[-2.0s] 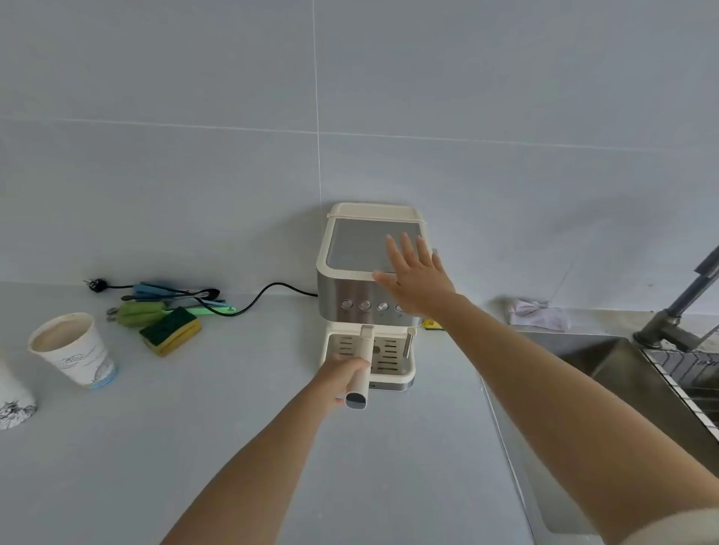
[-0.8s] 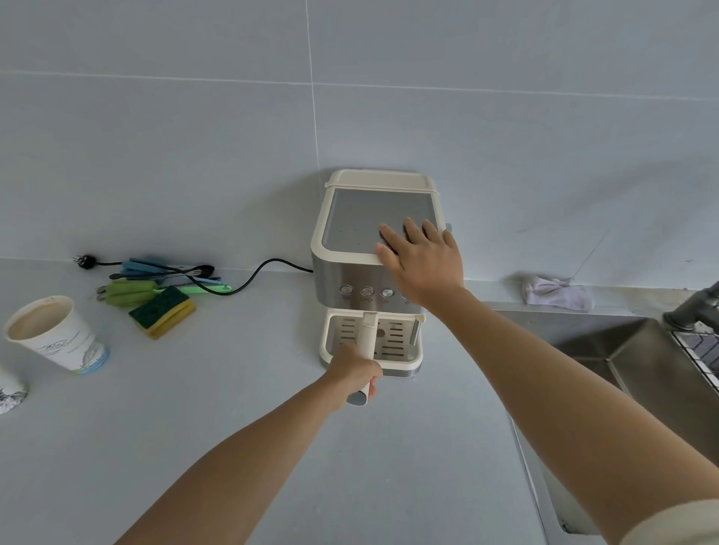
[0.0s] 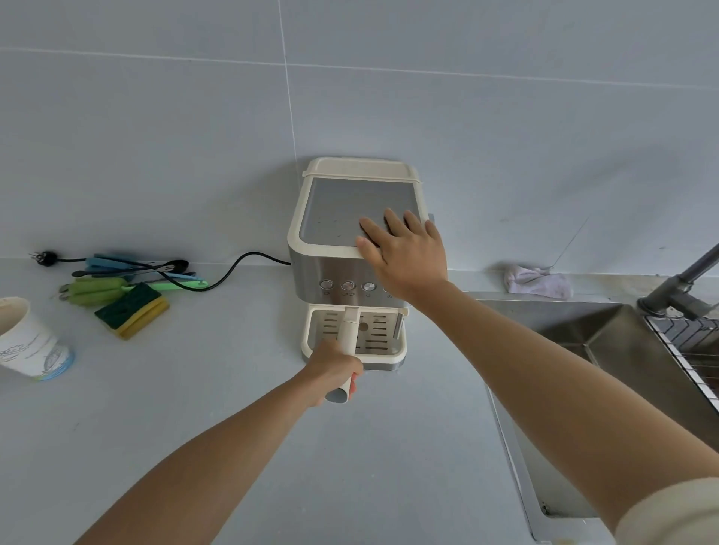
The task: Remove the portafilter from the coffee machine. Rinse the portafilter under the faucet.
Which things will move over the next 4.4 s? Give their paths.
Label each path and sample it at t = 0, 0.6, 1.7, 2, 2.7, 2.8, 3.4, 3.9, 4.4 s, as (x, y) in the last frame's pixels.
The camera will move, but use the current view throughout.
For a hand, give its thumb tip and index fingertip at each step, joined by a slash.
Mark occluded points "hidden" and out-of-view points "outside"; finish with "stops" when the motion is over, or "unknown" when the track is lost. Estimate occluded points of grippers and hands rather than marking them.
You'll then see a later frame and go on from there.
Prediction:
portafilter with cream handle: (348, 330) (342, 329) (304, 318) (301, 314) (317, 378) (325, 383) (435, 403) (613, 436) (645, 363)
left hand: (354, 371)/(351, 354) (345, 370)/(341, 354) (295, 348)/(301, 334) (288, 345)/(291, 330) (295, 418)/(296, 405) (304, 424)/(303, 411) (412, 447)/(416, 437) (607, 498)/(603, 480) (637, 408)/(642, 400)
right hand: (363, 236)/(364, 219) (362, 236)/(364, 221) (362, 236)/(368, 230) (361, 237)/(369, 229) (363, 237)/(366, 218) (364, 236)/(370, 215) (493, 319)/(517, 282) outside outside

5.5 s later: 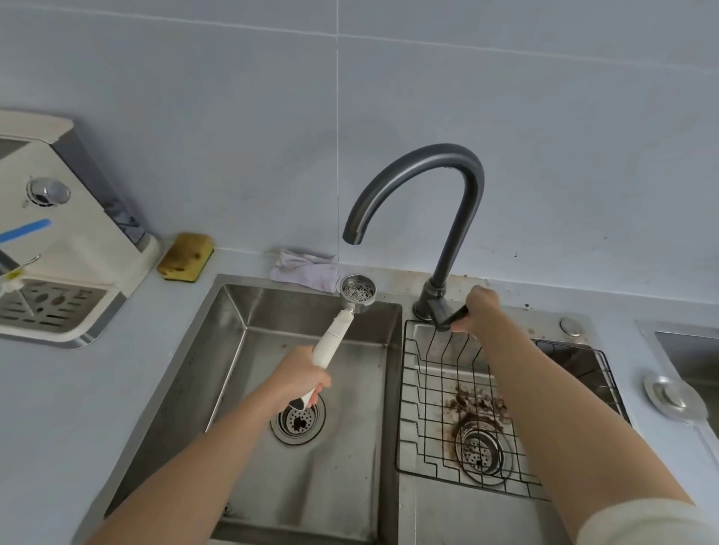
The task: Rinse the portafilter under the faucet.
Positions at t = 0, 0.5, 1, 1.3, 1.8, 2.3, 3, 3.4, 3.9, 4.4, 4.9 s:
portafilter with cream handle: (333, 336) (324, 339) (320, 343) (321, 347) (320, 359) (315, 365) (333, 351) (334, 340) (314, 340) (308, 353) (327, 361)
left hand: (324, 383)/(320, 372) (314, 387)/(312, 374) (310, 391)/(308, 378) (311, 397)/(307, 383) (311, 411)/(309, 395) (308, 416)/(316, 401) (331, 403)/(344, 387) (324, 389)/(334, 371) (293, 382)/(298, 362) (297, 393)/(295, 384) (332, 395)/(332, 394)

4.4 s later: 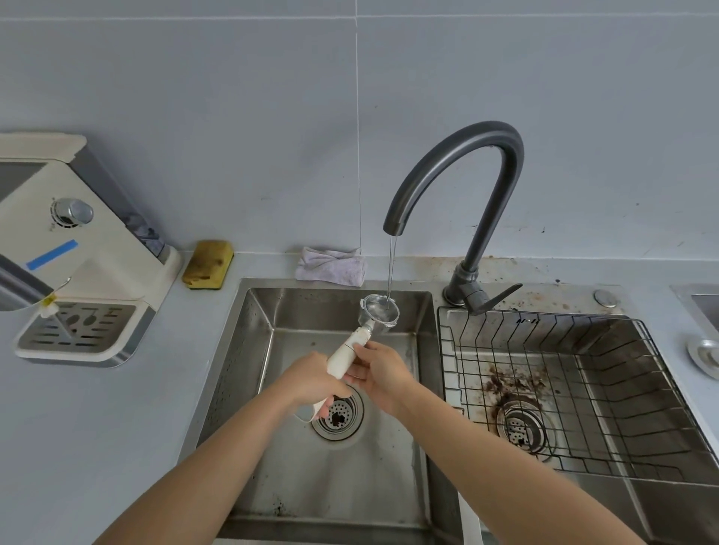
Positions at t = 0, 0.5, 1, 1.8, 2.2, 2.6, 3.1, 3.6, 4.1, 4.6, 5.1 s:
portafilter with cream handle: (349, 351) (369, 356) (385, 351) (366, 343) (358, 355) (362, 358) (378, 357) (395, 354) (389, 342) (387, 303) (392, 251)
left hand: (345, 392)/(340, 382) (381, 390)/(379, 389) (404, 397)/(395, 389) (365, 386)/(364, 376) (346, 397)/(339, 385) (355, 401)/(354, 394) (396, 397)/(393, 391) (419, 405)/(418, 387) (409, 384)/(412, 364) (391, 334)/(406, 322) (384, 258)/(410, 268)
right hand: (351, 346)/(340, 342) (371, 344)/(367, 345) (383, 340)/(383, 328) (369, 343)/(363, 324) (361, 358)/(350, 344) (365, 357)/(354, 348) (372, 343)/(372, 347) (383, 343)/(393, 334) (377, 330)/(381, 319) (379, 290)/(385, 276) (389, 242)/(388, 224)

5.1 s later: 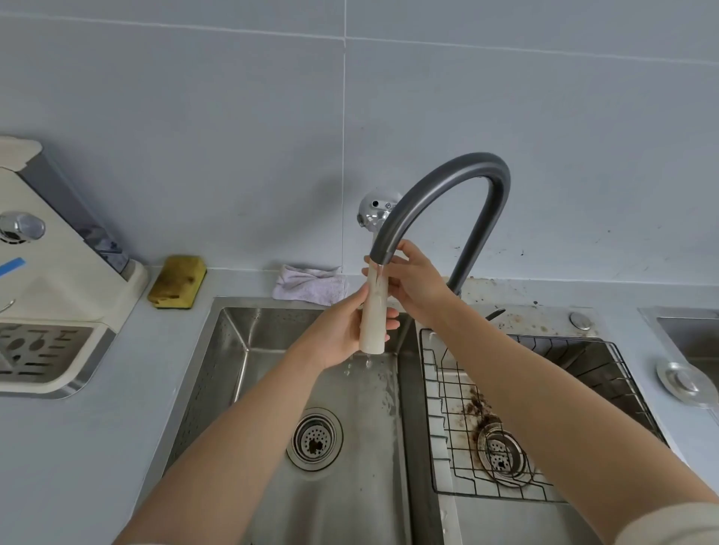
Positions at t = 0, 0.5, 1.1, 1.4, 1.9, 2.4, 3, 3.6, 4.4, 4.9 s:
portafilter with cream handle: (377, 276) (376, 266) (370, 305) (369, 331) (369, 375) (356, 392) (359, 387) (358, 377) (360, 372) (340, 376)
dark gray faucet lever: (493, 315) (493, 315) (493, 315) (493, 315) (493, 315) (493, 315) (493, 315) (478, 328) (477, 324) (485, 314)
left hand: (368, 282)/(395, 293) (379, 300)/(386, 284) (396, 352)/(379, 331) (398, 378)/(378, 356) (401, 427)/(394, 408) (382, 439)/(373, 421) (381, 444)/(363, 428) (372, 430)/(358, 417) (373, 428)/(360, 413) (353, 432)/(349, 411)
right hand: (374, 267)/(374, 248) (376, 254)/(368, 238) (367, 274)/(357, 283) (369, 296)/(355, 308) (370, 337)/(353, 349) (358, 353)/(351, 378) (389, 350)/(383, 348) (469, 304)/(499, 307) (475, 297)/(491, 304) (349, 368)/(358, 355)

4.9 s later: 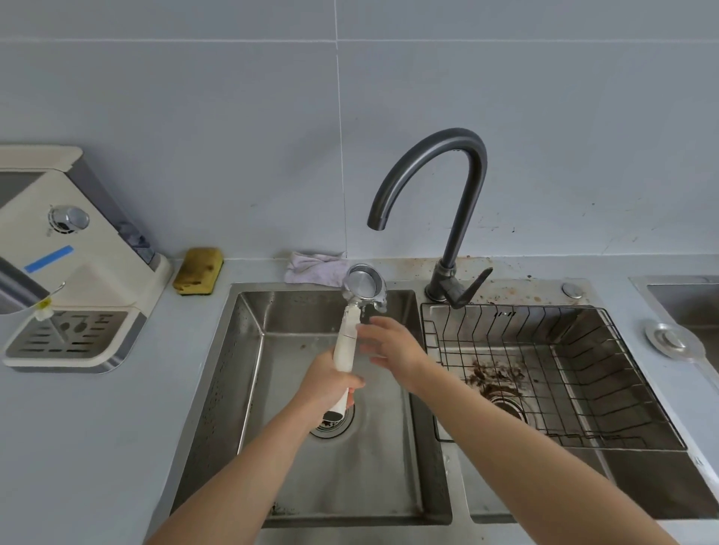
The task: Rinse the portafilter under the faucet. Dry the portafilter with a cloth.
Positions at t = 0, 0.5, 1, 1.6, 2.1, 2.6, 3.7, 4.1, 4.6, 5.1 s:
portafilter with cream handle: (347, 336) (332, 341) (338, 357) (316, 361) (251, 337) (255, 333) (281, 332) (277, 347) (298, 353) (296, 337)
pale lavender cloth: (316, 269) (316, 269) (316, 269) (316, 269) (316, 269) (313, 268) (276, 282) (314, 282) (301, 307) (322, 273)
left hand: (361, 384)/(356, 366) (328, 370)/(316, 351) (340, 392)/(322, 381) (332, 400)/(327, 382) (260, 370)/(253, 360) (260, 357)/(251, 350) (276, 367)/(273, 359) (265, 380)/(264, 366) (272, 382)/(274, 363) (303, 375)/(299, 363)
right hand: (355, 328)/(363, 321) (315, 332)/(325, 328) (329, 350)/(331, 340) (307, 351)/(304, 340) (293, 314)/(293, 300) (307, 283)/(301, 261) (271, 298)/(270, 281) (302, 264)/(300, 257) (279, 324)/(285, 322) (316, 249)/(308, 249)

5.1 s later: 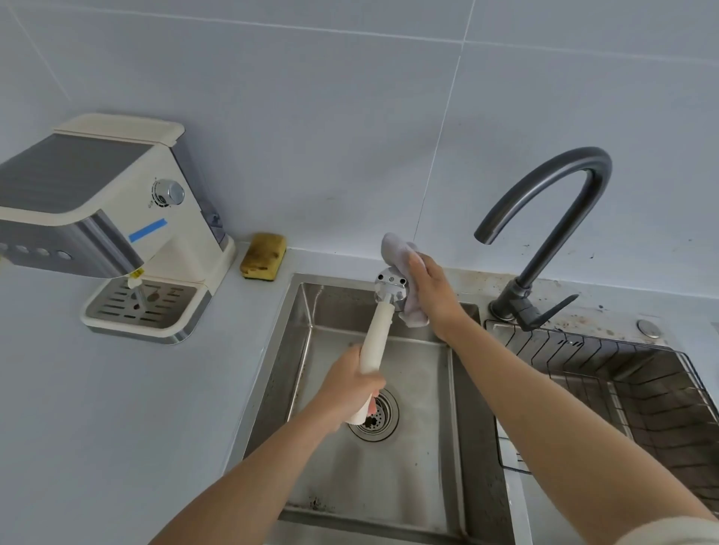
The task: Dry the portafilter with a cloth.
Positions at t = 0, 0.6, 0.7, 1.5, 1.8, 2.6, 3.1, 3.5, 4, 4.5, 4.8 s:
portafilter with cream handle: (375, 340) (362, 319) (359, 318) (382, 327) (387, 327) (389, 304) (378, 296) (369, 308) (361, 317) (343, 327) (353, 352)
pale lavender cloth: (407, 279) (411, 286) (404, 288) (377, 298) (384, 298) (385, 297) (360, 331) (363, 351) (362, 372) (379, 376) (414, 295)
left hand: (378, 381)/(377, 368) (377, 346)/(377, 340) (381, 338)/(379, 335) (399, 370)/(405, 357) (403, 348)/(424, 353) (358, 335)/(372, 329) unknown
right hand: (407, 253)/(395, 252) (420, 272)/(413, 264) (407, 274)/(404, 258) (367, 292)/(370, 318) (378, 289)/(368, 300) (373, 303)/(369, 304) (350, 343)/(347, 325) (356, 367)/(352, 348) (353, 383)/(362, 358) (376, 379)/(373, 344) (412, 291)/(412, 271)

